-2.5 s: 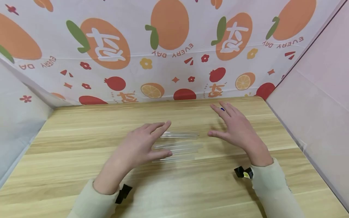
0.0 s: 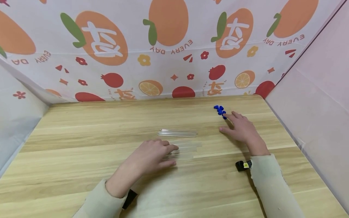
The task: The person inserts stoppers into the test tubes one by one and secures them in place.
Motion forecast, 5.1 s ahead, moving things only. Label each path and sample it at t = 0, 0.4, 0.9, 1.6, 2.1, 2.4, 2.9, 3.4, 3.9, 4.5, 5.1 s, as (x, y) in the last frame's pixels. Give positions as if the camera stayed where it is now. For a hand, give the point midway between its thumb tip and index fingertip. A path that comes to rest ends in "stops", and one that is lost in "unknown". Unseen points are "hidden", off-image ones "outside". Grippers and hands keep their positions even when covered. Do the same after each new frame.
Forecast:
clear test tube: (174, 158) (174, 158) (175, 160) (175, 160) (177, 153) (177, 151) (178, 152) (179, 153) (180, 150) stops
blue stopper: (225, 117) (226, 118) (230, 120) (227, 119) (223, 119) (220, 117) (216, 117) (212, 121) (208, 120) (204, 125) (201, 128)
left hand: (168, 157) (166, 161) (163, 160) (164, 158) (163, 156) (164, 154) (169, 153) (171, 154) stops
right hand: (214, 121) (215, 122) (218, 122) (216, 120) (212, 118) (209, 117) (205, 117) (201, 120) (197, 120) (193, 124) (190, 128)

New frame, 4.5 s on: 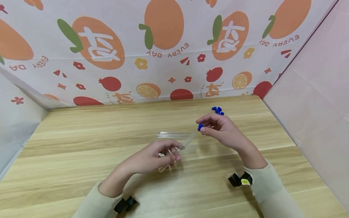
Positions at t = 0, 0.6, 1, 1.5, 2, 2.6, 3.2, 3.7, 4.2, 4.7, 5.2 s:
blue stopper: (201, 127) (198, 131) (197, 130) (197, 131) (196, 131) (196, 131) (196, 128) (195, 126) (194, 127) stops

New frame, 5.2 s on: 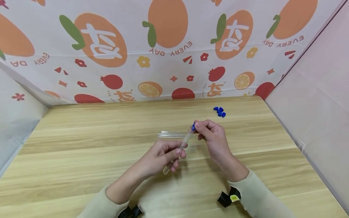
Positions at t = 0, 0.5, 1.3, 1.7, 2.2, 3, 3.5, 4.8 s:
clear test tube: (179, 151) (178, 152) (180, 150) (184, 154) (172, 136) (169, 131) (165, 120) (160, 116)
blue stopper: (194, 127) (193, 128) (195, 126) (194, 127) (176, 110) (170, 106) (165, 99) (158, 98)
left hand: (177, 150) (176, 150) (178, 147) (179, 152) (166, 134) (161, 129) (158, 120) (150, 113)
right hand: (187, 126) (185, 127) (187, 124) (186, 124) (175, 130) (164, 128) (159, 119) (152, 113)

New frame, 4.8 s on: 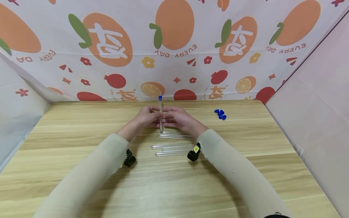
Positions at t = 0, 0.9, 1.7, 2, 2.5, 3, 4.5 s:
clear test tube: (161, 116) (160, 117) (161, 116) (161, 117) (158, 117) stops
blue stopper: (160, 98) (159, 99) (161, 101) (160, 102) (155, 102) (151, 102) (154, 102)
left hand: (152, 112) (151, 112) (150, 112) (149, 112) (147, 111) (143, 111) (168, 154)
right hand: (154, 113) (153, 113) (152, 113) (153, 113) (159, 113) (192, 103) (215, 116)

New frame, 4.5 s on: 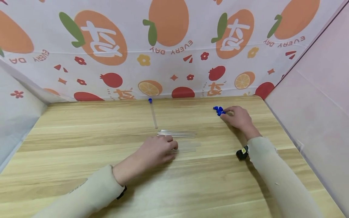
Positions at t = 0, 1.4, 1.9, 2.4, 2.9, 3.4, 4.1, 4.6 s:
clear test tube: (176, 151) (178, 143) (179, 137) (174, 138) (176, 140) (180, 144) stops
blue stopper: (224, 113) (225, 108) (211, 106) (205, 109) (199, 114) (196, 115) (193, 117) (190, 119)
left hand: (166, 153) (169, 146) (169, 139) (165, 139) (167, 140) (172, 143) (173, 144) (172, 147)
right hand: (214, 113) (215, 108) (200, 105) (193, 108) (188, 112) (186, 112) (183, 115) (182, 118)

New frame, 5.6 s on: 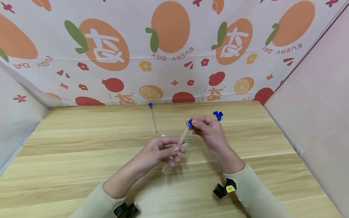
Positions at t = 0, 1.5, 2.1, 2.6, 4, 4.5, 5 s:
clear test tube: (176, 149) (172, 150) (172, 151) (172, 151) (171, 133) (173, 132) (173, 131)
blue stopper: (190, 123) (187, 127) (187, 130) (188, 128) (173, 108) stops
left hand: (174, 145) (171, 146) (170, 149) (172, 148) (163, 133) (162, 132) (161, 130)
right hand: (183, 121) (181, 128) (180, 131) (180, 129) (169, 129) stops

